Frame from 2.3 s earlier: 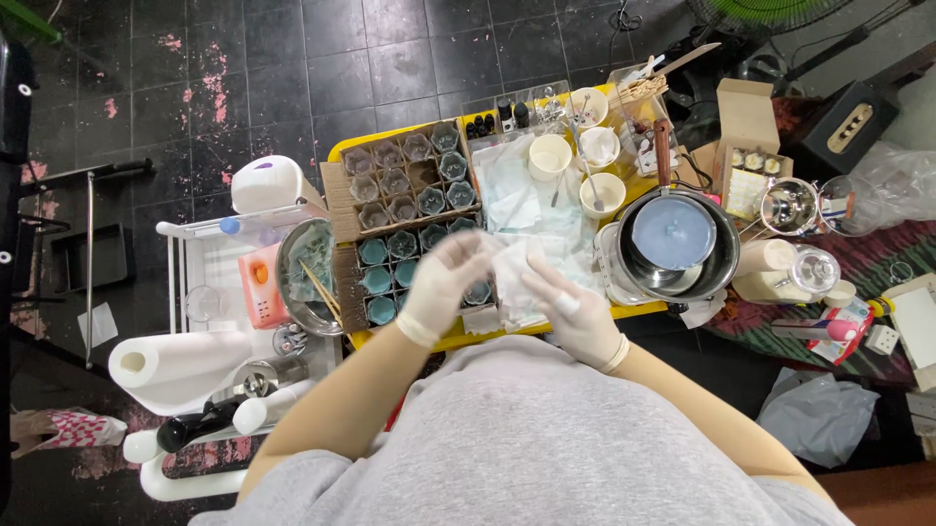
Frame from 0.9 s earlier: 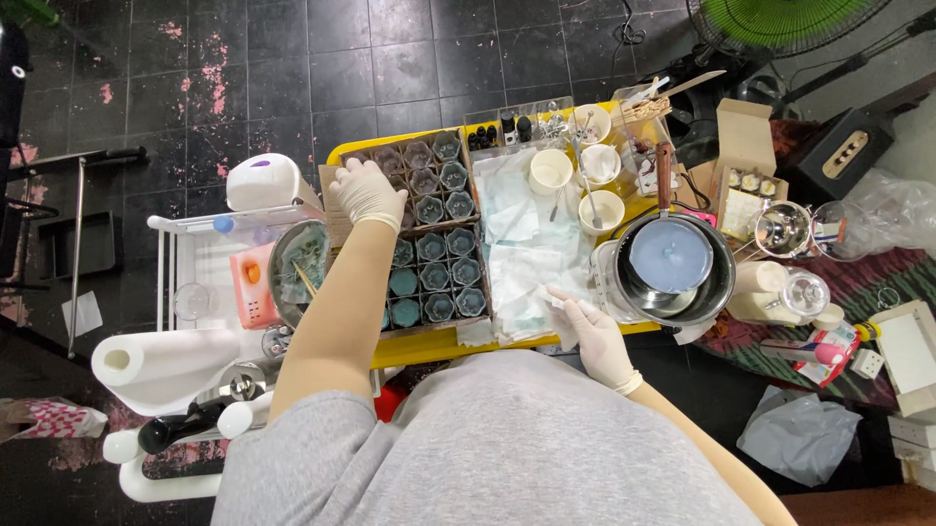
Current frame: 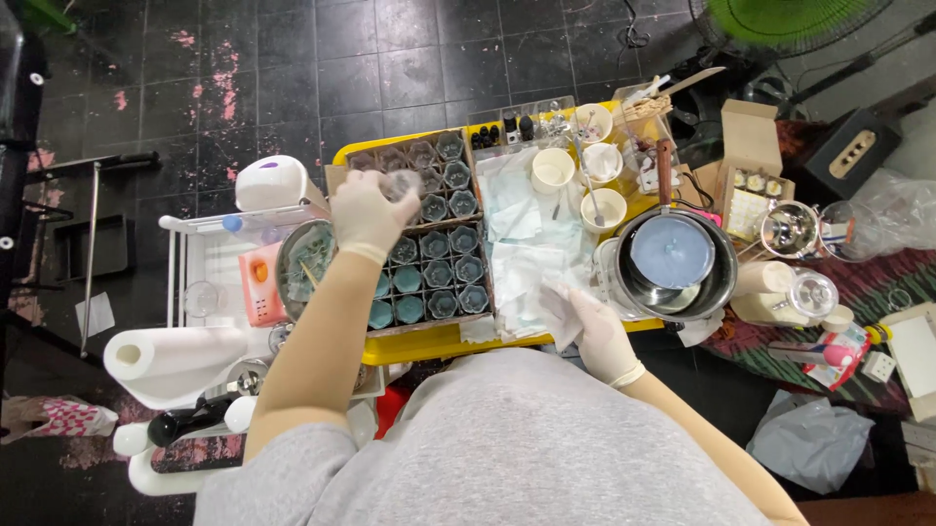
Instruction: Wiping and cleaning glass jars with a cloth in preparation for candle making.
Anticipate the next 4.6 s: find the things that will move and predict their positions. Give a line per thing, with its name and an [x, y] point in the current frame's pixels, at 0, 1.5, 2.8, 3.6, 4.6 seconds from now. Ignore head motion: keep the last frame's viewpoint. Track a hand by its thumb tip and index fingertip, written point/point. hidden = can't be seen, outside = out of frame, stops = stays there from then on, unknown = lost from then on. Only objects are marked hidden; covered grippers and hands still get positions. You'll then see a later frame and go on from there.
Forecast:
white wiping cloth: [560, 314] [655, 333] [694, 274] [692, 302] [631, 270]
small faceted glass jar: [401, 186] [662, 241] [673, 238] [679, 223] [575, 263]
left hand: [409, 193]/[375, 189] [668, 260]/[655, 225] [688, 247]/[673, 225] [672, 219]/[670, 221] [555, 256]/[572, 255]
right hand: [573, 297]/[547, 286] [668, 298]/[691, 244] [681, 259]/[703, 237] [699, 263]/[709, 236] [644, 278]/[656, 227]

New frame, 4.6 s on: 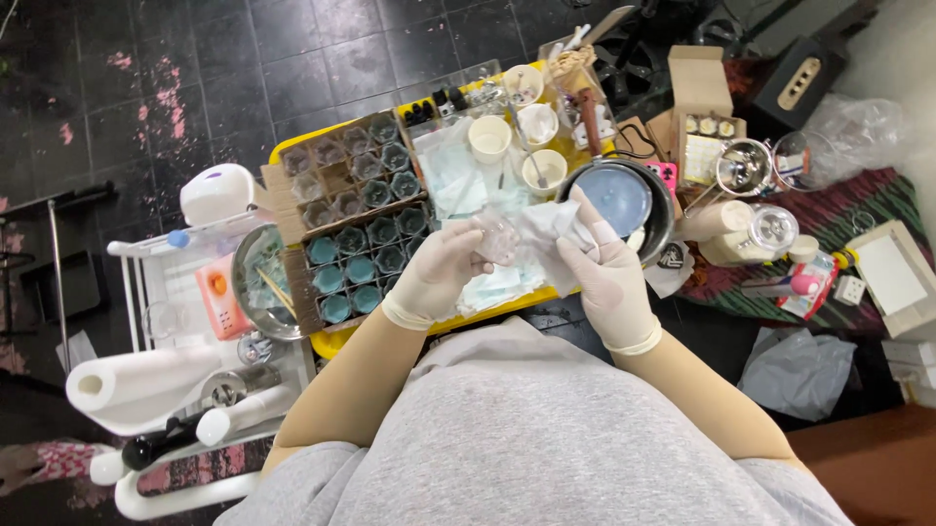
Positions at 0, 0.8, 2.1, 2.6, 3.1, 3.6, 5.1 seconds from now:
white wiping cloth: [553, 238] [475, 241] [481, 259] [473, 264] [484, 256] [486, 260] [461, 246]
small faceted glass jar: [497, 238] [450, 279] [448, 279] [361, 216] [330, 166] [336, 172] [336, 172]
small faceted glass jar: [306, 187] [306, 187] [306, 187] [306, 187] [305, 183] [304, 180] [460, 283]
left hand: [478, 233]/[496, 230] [474, 304]/[459, 257] [473, 297]/[416, 221] [388, 215]/[361, 198] [352, 174]/[326, 162] [322, 189]/[278, 181] [472, 317]/[462, 249]
right hand: [564, 244]/[573, 191] [482, 256]/[479, 233] [492, 260]/[468, 231] [483, 269]/[467, 249] [498, 241]/[472, 250] [502, 239]/[474, 247] [486, 244]/[450, 234]

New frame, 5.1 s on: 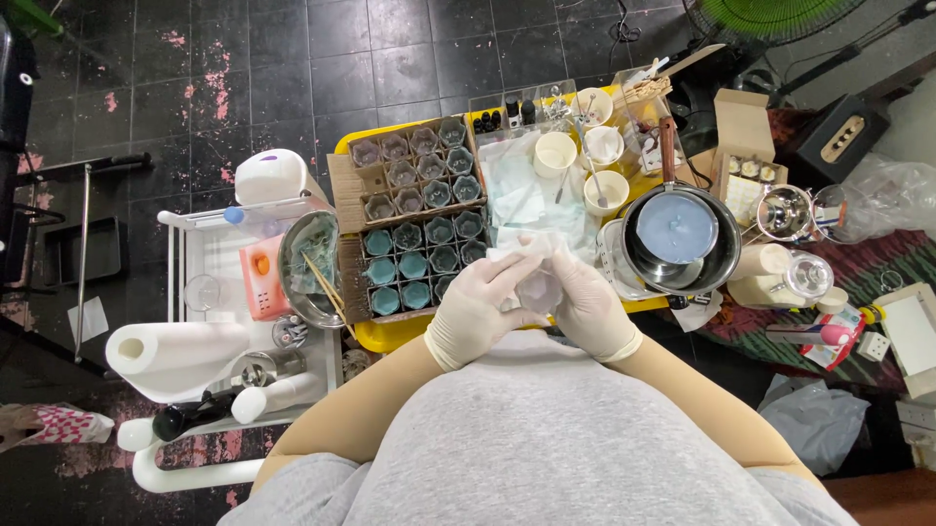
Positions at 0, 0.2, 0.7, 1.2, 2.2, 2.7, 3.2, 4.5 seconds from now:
white wiping cloth: [535, 254] [545, 256] [572, 282] [585, 270] [571, 285] [558, 295] [559, 288] [588, 285]
left hand: [540, 325]/[540, 257] [555, 317]/[543, 261] [547, 312]/[531, 266] [530, 312]/[526, 272] [541, 308]/[545, 261] [550, 328]/[562, 285] [551, 329]/[564, 279] [555, 327]/[572, 275]
right hand: [561, 255]/[524, 241] [549, 275]/[524, 248] [609, 283]/[565, 272] [609, 260]/[577, 245] [579, 290]/[551, 260] [571, 283]/[552, 271] [575, 302]/[569, 289] [635, 259]/[601, 249]

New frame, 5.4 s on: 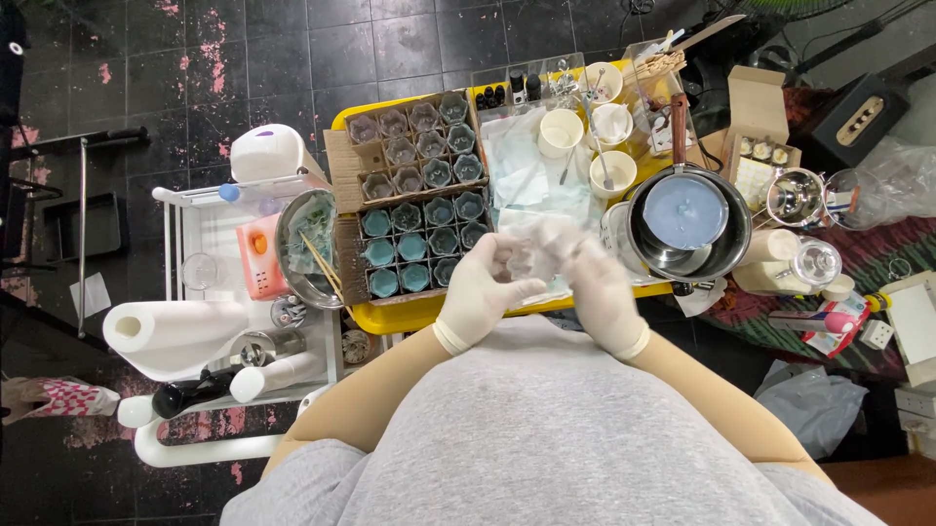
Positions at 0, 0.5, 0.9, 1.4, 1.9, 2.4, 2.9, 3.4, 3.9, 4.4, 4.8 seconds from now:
white wiping cloth: [556, 245] [532, 265] [569, 263] [577, 280] [569, 276] [581, 284] [546, 242] [523, 260] [556, 249] [557, 261] [581, 256]
small faceted glass jar: [524, 263] [505, 273] [387, 167] [373, 155] stops
small faceted glass jar: [377, 186] [377, 186] [377, 186] [377, 186] [377, 186] [374, 184] [459, 229] [508, 278] [520, 276] [527, 284] [545, 302]
left hand: [541, 285]/[522, 248] [495, 273]/[527, 252] [411, 185]/[389, 156] [395, 169]/[359, 158] [391, 194]/[355, 173] [395, 197]/[358, 178] [457, 246]/[454, 217] [527, 295]/[520, 260] [541, 295]/[529, 262] [546, 303]/[542, 272] [545, 323]/[544, 273]
right hand: [563, 267]/[543, 240] [535, 313]/[513, 303] [568, 262]/[558, 249] [580, 279]/[567, 270] [573, 269]/[557, 265] [578, 283]/[565, 275] [556, 256]/[536, 238] [538, 280]/[514, 240] [562, 298]/[538, 266] [548, 312]/[544, 263] [626, 248]/[574, 218]

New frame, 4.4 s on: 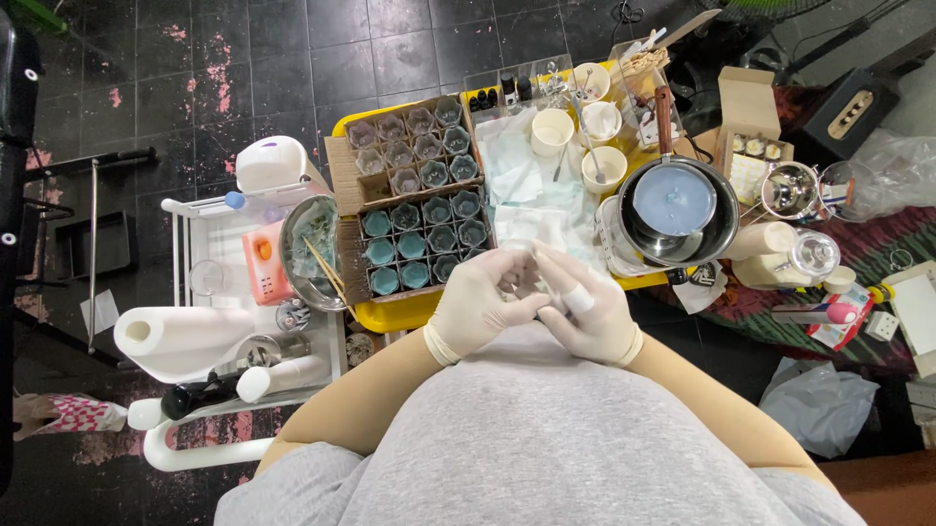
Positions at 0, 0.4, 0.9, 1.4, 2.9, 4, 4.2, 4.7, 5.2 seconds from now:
white wiping cloth: [551, 256] [576, 250] [565, 266] [559, 254] [571, 270] [553, 252] [535, 218] [514, 250] [545, 236]
small faceted glass jar: [521, 276] [538, 292] [543, 294] [519, 265] [370, 187] stops
small faceted glass jar: [405, 181] [405, 181] [405, 181] [405, 181] [405, 181] [425, 188] [469, 217] [493, 250] [512, 257]
left hand: [542, 298]/[537, 267] [541, 317]/[538, 267] [544, 332]/[550, 274] [542, 294]/[528, 252] [391, 189]/[362, 179] [430, 195]/[407, 190] [473, 225]/[461, 217] [509, 259]/[509, 242] [512, 281]/[505, 241]
right hand: [544, 307]/[539, 257] [619, 240]/[567, 213] [569, 251]/[526, 268] [576, 230]/[556, 244] [556, 273]/[553, 272] [558, 266]/[551, 235] [553, 222]/[531, 198] [516, 245]/[497, 226] [545, 245]/[526, 224]

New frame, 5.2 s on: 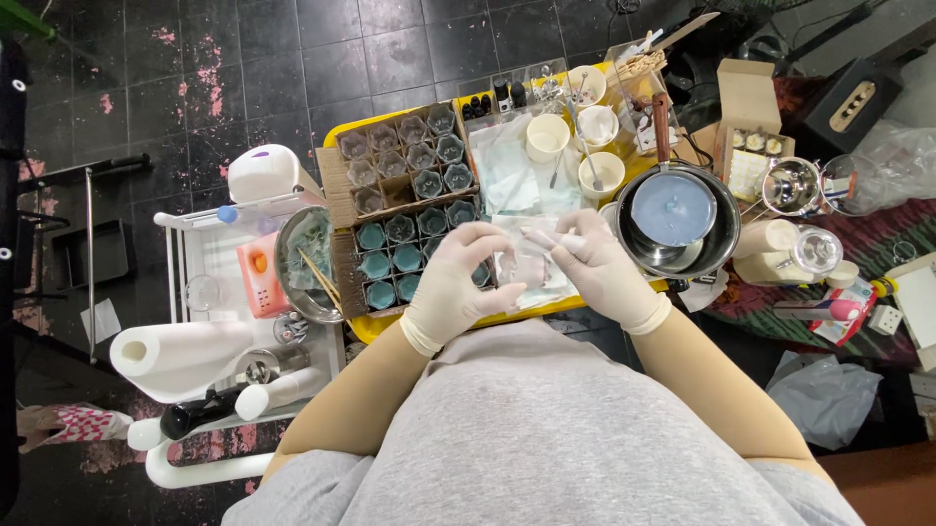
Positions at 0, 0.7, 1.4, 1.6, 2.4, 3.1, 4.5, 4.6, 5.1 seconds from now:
white wiping cloth: [550, 244] [522, 267] [563, 322] [569, 323] [556, 286] [536, 263] [540, 268] [541, 246] [505, 269]
small faceted glass jar: [518, 267] [506, 274] [559, 287] [553, 287] [514, 236] [503, 228] [508, 260] [507, 264] [498, 270]
left hand: [518, 292]/[510, 251] [513, 264]/[521, 263] [576, 324]/[553, 238] [567, 330]/[576, 254] [513, 254]/[514, 202] [517, 238]/[509, 206] [493, 263]/[518, 221] [498, 270]/[517, 227] [477, 254]/[513, 238]
right hand: [550, 254]/[531, 232] [548, 296]/[526, 270] [541, 276]/[530, 247] [538, 323]/[519, 282] [558, 282]/[541, 237] [524, 292]/[529, 238] [531, 299]/[516, 273] [531, 292]/[521, 249] [510, 297]/[494, 281]

